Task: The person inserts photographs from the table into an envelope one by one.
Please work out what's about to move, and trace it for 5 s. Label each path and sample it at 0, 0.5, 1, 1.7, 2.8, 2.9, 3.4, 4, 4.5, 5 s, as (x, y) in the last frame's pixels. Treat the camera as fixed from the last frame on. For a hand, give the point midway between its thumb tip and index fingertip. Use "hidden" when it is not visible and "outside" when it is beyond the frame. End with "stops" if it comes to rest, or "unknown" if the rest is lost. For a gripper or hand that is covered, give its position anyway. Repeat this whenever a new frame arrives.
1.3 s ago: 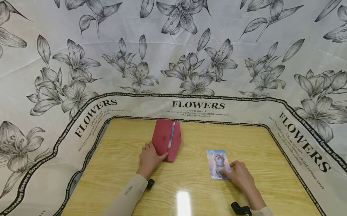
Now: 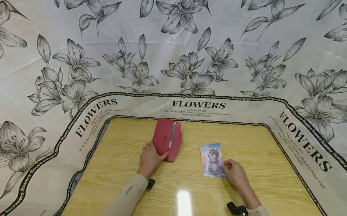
kitten photograph: (213, 160) (207, 150) (193, 139) (180, 136) (176, 135) (176, 135) (175, 135) (173, 135) stops
right hand: (227, 165) (221, 155) (206, 145) (193, 141) (187, 139) (187, 138) (183, 137) (180, 137) stops

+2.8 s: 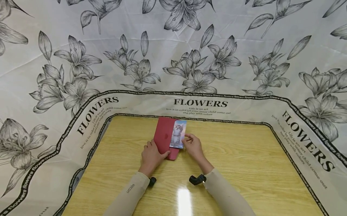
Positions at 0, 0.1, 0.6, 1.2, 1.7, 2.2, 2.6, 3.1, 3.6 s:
red envelope: (168, 138) (168, 138) (167, 138) (168, 138) (168, 139) (168, 139) (167, 138) (163, 136) (160, 137)
kitten photograph: (178, 134) (178, 134) (177, 134) (175, 134) (174, 134) (174, 134) (173, 133) (168, 132) (165, 133)
left hand: (167, 146) (167, 146) (167, 146) (167, 146) (167, 146) (167, 146) (167, 146) (162, 144) (160, 144)
right hand: (188, 137) (188, 137) (185, 136) (181, 136) (180, 136) (179, 136) (182, 136) (193, 134) (208, 134)

